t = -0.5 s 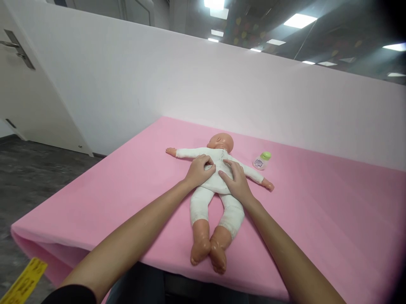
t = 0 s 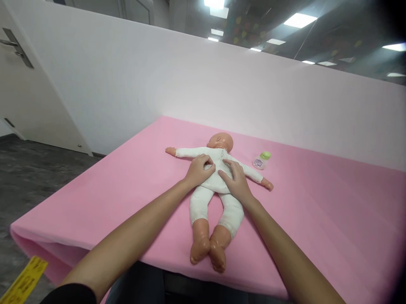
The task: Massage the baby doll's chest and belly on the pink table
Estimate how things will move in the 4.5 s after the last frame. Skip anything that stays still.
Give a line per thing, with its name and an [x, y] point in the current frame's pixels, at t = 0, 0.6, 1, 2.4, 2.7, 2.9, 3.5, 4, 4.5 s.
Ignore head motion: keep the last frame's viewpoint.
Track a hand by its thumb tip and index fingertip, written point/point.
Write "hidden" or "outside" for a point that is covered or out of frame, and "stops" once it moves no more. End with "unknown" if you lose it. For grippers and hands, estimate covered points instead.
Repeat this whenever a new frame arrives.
left hand: [213, 166]/[211, 168] [213, 165]/[211, 167] [214, 165]/[212, 167] [213, 165]/[211, 168] [213, 165]/[212, 168] [213, 165]/[212, 167] [213, 166]/[216, 161] [214, 165]/[211, 167] [214, 165]/[218, 156]

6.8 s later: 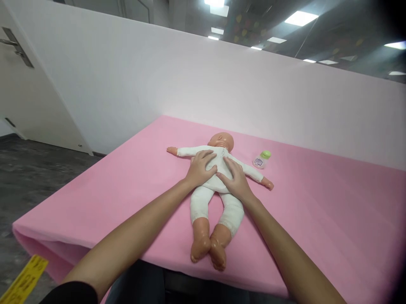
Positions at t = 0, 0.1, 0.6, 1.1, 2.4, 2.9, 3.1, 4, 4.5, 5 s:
left hand: [215, 166]/[217, 159] [215, 166]/[215, 163] [214, 166]/[216, 159] [214, 166]/[213, 167] [214, 167]/[215, 165] [215, 167]/[220, 158] [215, 167]/[219, 160] stops
right hand: [217, 173]/[222, 158] [217, 173]/[221, 160] [219, 171]/[222, 163] [219, 171]/[223, 169] [220, 171]/[223, 161] stops

